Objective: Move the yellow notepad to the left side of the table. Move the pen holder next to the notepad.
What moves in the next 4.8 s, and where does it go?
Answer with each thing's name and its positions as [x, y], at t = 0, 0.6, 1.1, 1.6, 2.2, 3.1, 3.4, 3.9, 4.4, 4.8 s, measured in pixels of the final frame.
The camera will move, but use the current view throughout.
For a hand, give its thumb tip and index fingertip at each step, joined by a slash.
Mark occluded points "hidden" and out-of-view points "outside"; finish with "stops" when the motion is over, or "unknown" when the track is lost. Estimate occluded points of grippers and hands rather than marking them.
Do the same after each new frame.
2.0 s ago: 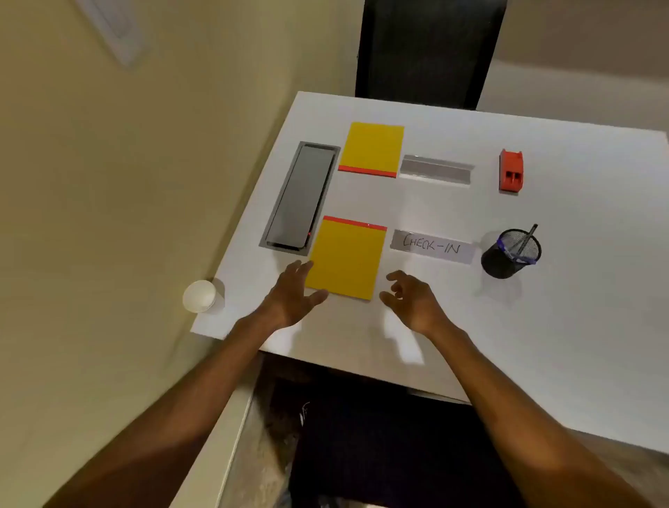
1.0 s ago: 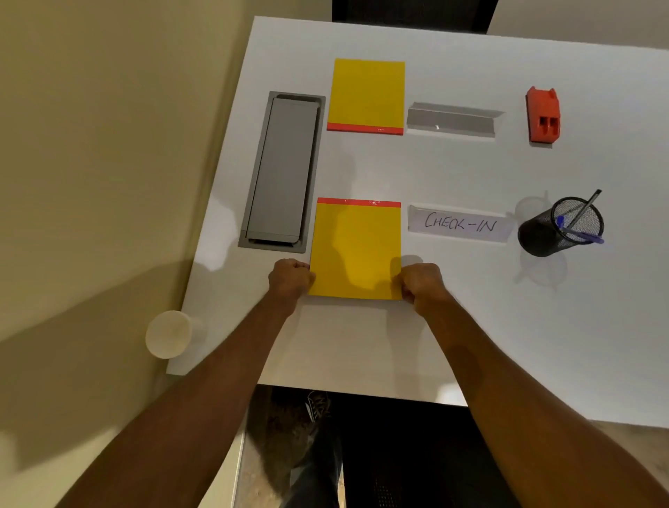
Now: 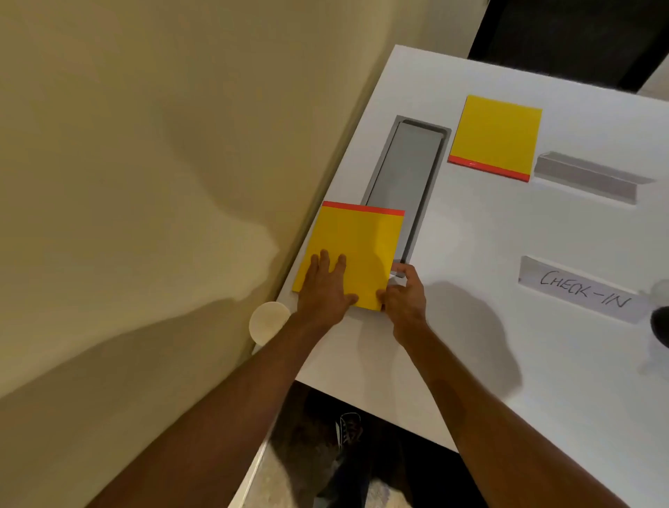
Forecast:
black mesh pen holder with pens: [661, 326] [661, 326] [661, 326] [661, 326] [661, 326] outside outside [491, 281] [384, 224] [352, 203]
left hand: [356, 293]/[339, 251] [352, 299]/[336, 255] [374, 287]/[358, 247] [516, 296]/[493, 252] [556, 347]/[533, 303] [559, 353]/[533, 305] [579, 354]/[549, 293] [505, 322]/[482, 272] [410, 259]/[376, 225] [379, 231]/[340, 203]
right hand: [386, 290]/[387, 270] [382, 295]/[388, 275] [391, 294]/[407, 275] [525, 323]/[538, 308] [662, 360]/outside outside [659, 345]/outside [480, 312]/[526, 282] [452, 270]/[465, 246] [433, 268]/[453, 242]

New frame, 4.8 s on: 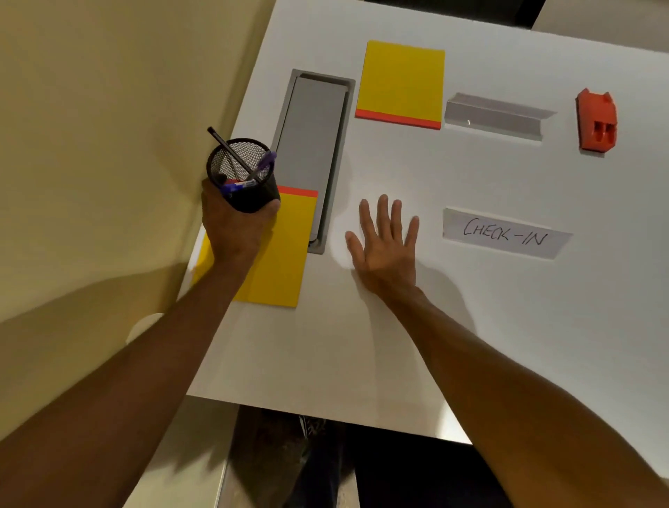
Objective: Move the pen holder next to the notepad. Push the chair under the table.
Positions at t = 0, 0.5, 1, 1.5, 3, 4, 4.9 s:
black mesh pen holder with pens: [244, 175] [230, 137] stops
left hand: [281, 203]/[228, 176] [263, 161]/[209, 140] [262, 157]/[207, 135] [267, 175]/[207, 163] unknown

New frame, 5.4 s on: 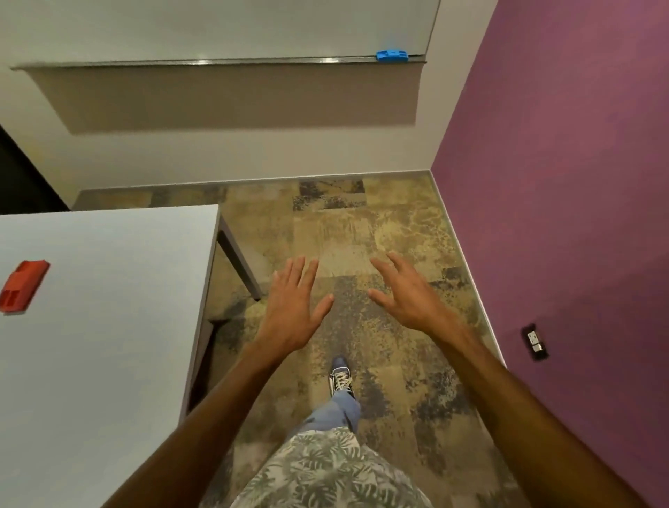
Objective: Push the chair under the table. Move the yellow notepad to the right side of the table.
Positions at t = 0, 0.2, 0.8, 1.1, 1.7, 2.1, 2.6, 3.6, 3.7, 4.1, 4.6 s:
left hand: [331, 293]/[312, 256] [324, 234]/[304, 206] [281, 130]/[259, 115] [251, 95]/[225, 88] [151, 74]/[120, 75] [65, 64]/[28, 64] outside outside outside outside outside
right hand: [371, 289]/[376, 255] [359, 233]/[361, 207] [305, 133]/[298, 115] [271, 96]/[261, 84] [169, 74]/[152, 66] [78, 59]/[56, 54] outside outside outside outside outside

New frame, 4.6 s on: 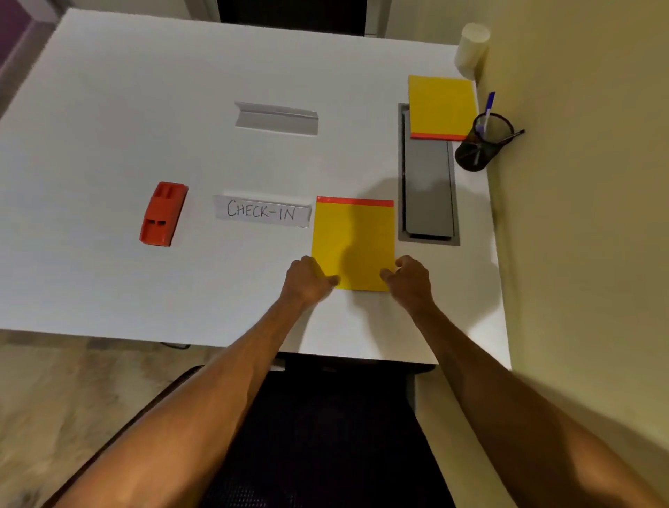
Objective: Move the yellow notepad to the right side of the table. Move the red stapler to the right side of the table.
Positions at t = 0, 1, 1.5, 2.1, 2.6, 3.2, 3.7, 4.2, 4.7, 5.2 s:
yellow notepad with red binding: [354, 243] [364, 243] [439, 288] [447, 297] [447, 296] [453, 297] stops
red stapler: [164, 214] [164, 214] [164, 214] [164, 214] [164, 214] [164, 214] [164, 214] [162, 208] [161, 211] [317, 232]
left hand: [339, 277]/[314, 269] [325, 272]/[326, 262] [405, 316]/[400, 306] [416, 326]/[411, 318] [405, 307]/[403, 302] [247, 278]/[221, 247] [171, 262]/[125, 237] [161, 229]/[147, 228] [157, 241]/[142, 230] [293, 262]/[294, 233]
right hand: [384, 271]/[397, 266] [405, 264]/[410, 254] [490, 321]/[486, 308] [501, 330]/[491, 324] [489, 319]/[495, 302] [298, 279]/[301, 253] [202, 281]/[207, 249] [207, 284]/[210, 249] [193, 258]/[216, 233] [312, 231]/[315, 241]

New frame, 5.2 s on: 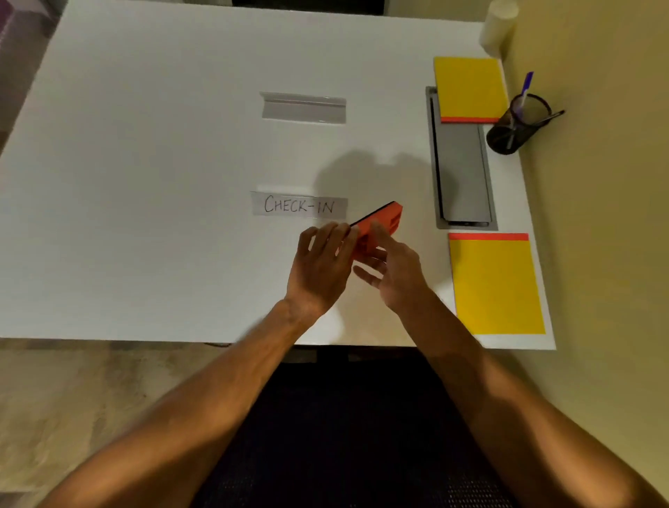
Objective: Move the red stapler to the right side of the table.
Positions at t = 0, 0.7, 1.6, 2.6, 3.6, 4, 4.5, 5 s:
red stapler: [375, 227] [519, 204] [512, 195] stops
left hand: [348, 258]/[350, 229] [438, 238]/[416, 209] [437, 239]/[414, 209] [299, 278]/[266, 222] outside outside outside outside
right hand: [371, 226]/[370, 235] [509, 207]/[539, 199] [502, 194]/[532, 187] [368, 273]/[379, 245] outside outside outside outside

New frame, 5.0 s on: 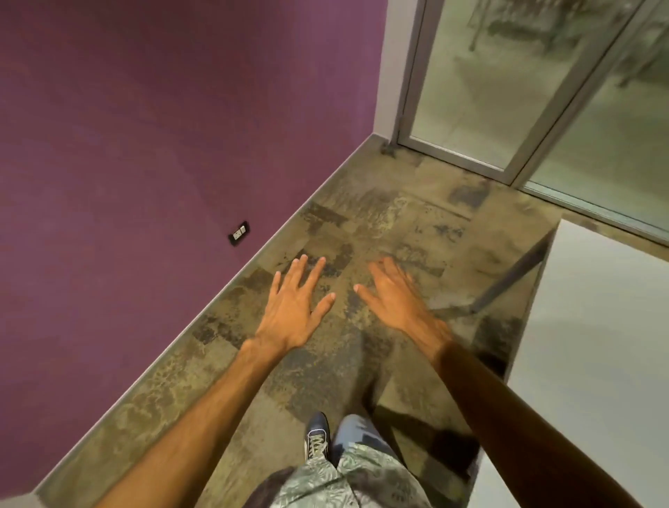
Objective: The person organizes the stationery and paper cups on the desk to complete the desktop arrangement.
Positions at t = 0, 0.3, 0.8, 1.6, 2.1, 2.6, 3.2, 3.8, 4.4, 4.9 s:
left hand: [333, 295]/[319, 259] [362, 229]/[356, 197] [437, 137]/[436, 116] [536, 75]/[548, 62] [615, 64]/[634, 54] outside outside outside outside outside
right hand: [357, 287]/[367, 266] [386, 234]/[399, 216] [466, 148]/[480, 139] [560, 101]/[579, 102] [624, 93]/[642, 97] outside outside outside outside outside

